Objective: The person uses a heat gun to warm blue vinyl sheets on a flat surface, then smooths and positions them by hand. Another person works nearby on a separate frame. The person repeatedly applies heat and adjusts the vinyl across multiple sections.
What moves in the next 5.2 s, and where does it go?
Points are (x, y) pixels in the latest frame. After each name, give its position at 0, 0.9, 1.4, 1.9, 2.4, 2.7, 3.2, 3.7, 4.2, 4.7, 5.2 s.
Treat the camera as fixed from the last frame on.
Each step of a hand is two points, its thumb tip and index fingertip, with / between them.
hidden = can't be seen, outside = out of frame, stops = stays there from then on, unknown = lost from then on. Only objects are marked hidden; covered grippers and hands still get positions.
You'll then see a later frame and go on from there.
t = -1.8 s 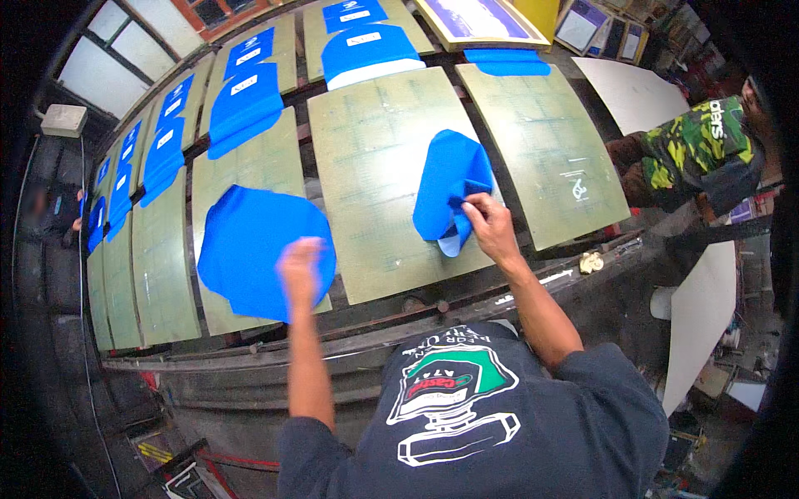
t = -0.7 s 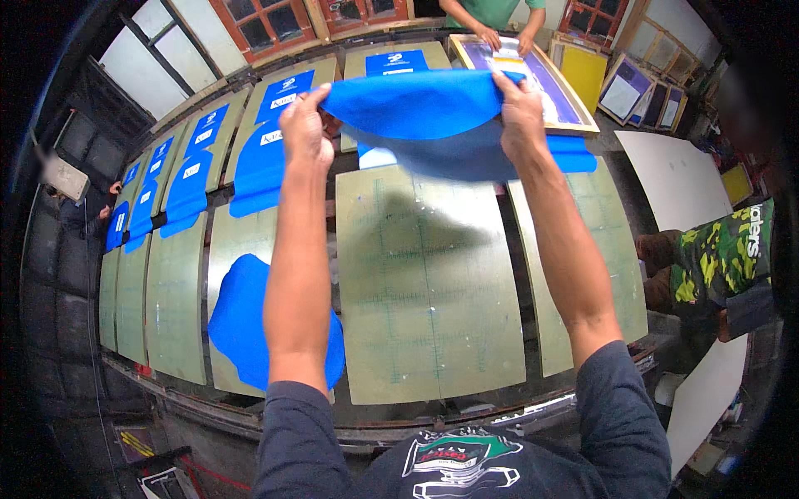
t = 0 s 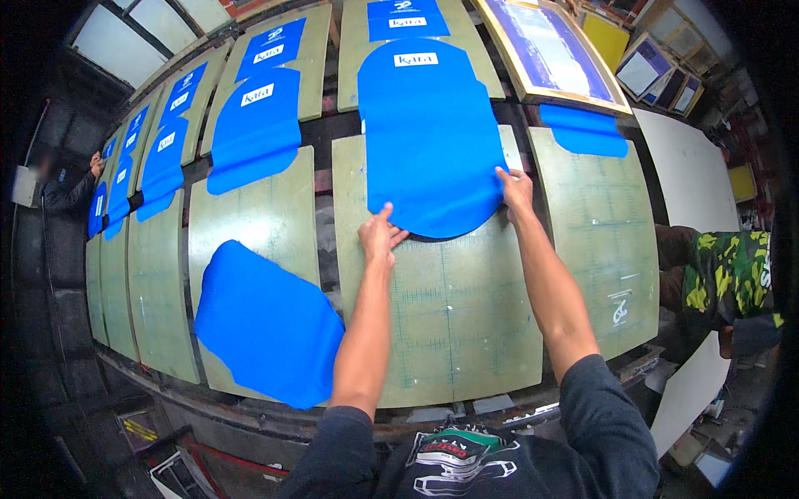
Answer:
left hand: (392, 206)/(391, 212) (382, 199)/(381, 206) (380, 203)/(378, 210) (373, 202)/(373, 207) (368, 204)/(369, 208) (368, 203)/(369, 207) (373, 203)/(372, 207) (372, 203)/(372, 207) (369, 203)/(370, 208) (365, 203)/(367, 213) (440, 181)/(423, 151)
right hand: (497, 169)/(504, 171) (486, 188)/(501, 175) (490, 195)/(504, 183) (497, 194)/(511, 186) (488, 194)/(502, 189) (489, 195)/(503, 189) (492, 195)/(506, 188) (492, 194)/(505, 188) (490, 195)/(504, 189) (500, 192)/(510, 190) (459, 179)/(470, 150)

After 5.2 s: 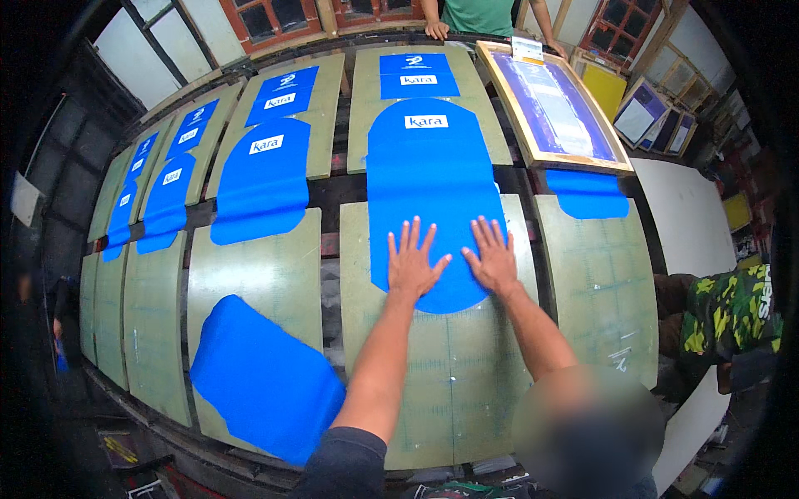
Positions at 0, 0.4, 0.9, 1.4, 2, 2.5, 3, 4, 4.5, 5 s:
blue vinyl sheet with rounded end: (265, 379) (265, 379) (265, 379) (265, 379) (265, 379) (289, 370) (258, 381) (241, 392) stops
stack of blue vinyl sheets: (265, 382) (265, 382) (265, 382) (265, 382) (265, 382) (287, 375) (256, 393) (237, 404) stops
left hand: (445, 257)/(429, 226) (401, 210)/(390, 187) (434, 283)/(431, 251) (450, 431)/(433, 400) (229, 405)/(218, 405) (237, 345)/(217, 326) (197, 368)/(198, 356) (183, 387)/(181, 389) (192, 372)/(190, 375) (184, 377)/(184, 375)
right hand: (463, 254)/(474, 224) (391, 290)/(392, 255) (450, 213)/(462, 189) (445, 276)/(446, 248) (397, 403)/(403, 384) (349, 452)/(367, 432) (337, 414)/(359, 400) (347, 432)/(365, 413) (294, 429)/(287, 408) (294, 411)/(293, 404)

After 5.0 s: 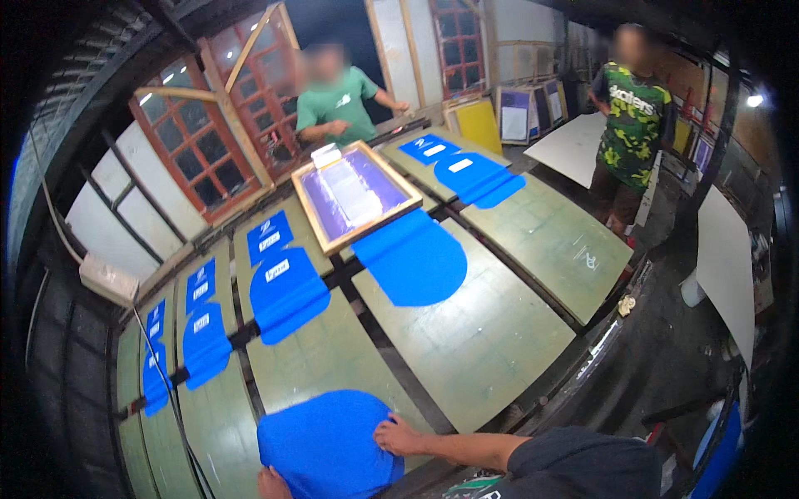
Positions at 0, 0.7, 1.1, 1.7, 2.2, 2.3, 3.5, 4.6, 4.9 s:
blue vinyl sheet with rounded end: (330, 445) (332, 438) (485, 352) (514, 272) (539, 279) (544, 272) (493, 213) stops
left hand: (272, 471)/(270, 475) (315, 450)/(311, 444) (356, 436)/(322, 422) (516, 306)/(508, 302) (522, 322)/(519, 325) (529, 306)/(527, 307) (468, 224)/(466, 235) (476, 231)/(479, 239) (477, 239)/(479, 243)
right hand: (382, 451)/(379, 446) (347, 429)/(354, 434) (547, 308)/(524, 312) (535, 236)/(532, 233) (572, 271)/(567, 273) (575, 267)/(571, 271) (516, 195)/(518, 192) (525, 203)/(526, 200) (527, 206)/(527, 201)

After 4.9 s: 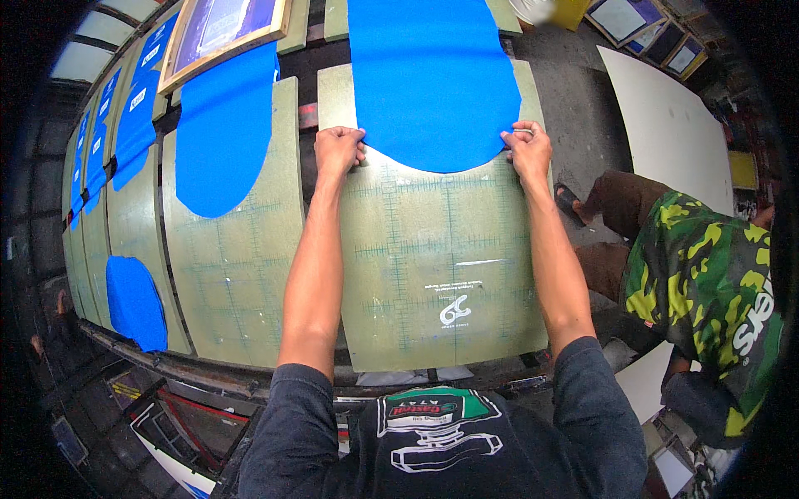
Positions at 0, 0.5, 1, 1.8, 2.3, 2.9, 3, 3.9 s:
left hand: (361, 131)/(360, 139) (360, 137)/(358, 147) (359, 139)/(356, 146) (359, 139)/(357, 146) (360, 140)/(357, 149) (361, 140)/(357, 145) (402, 133)/(394, 126) (468, 164)/(468, 126)
right hand: (503, 133)/(513, 127) (501, 139)/(514, 133) (505, 143)/(517, 136) (508, 143)/(521, 139) (507, 144)/(518, 140) (476, 149)/(490, 137) (430, 159)/(444, 130) (498, 95)/(511, 72)

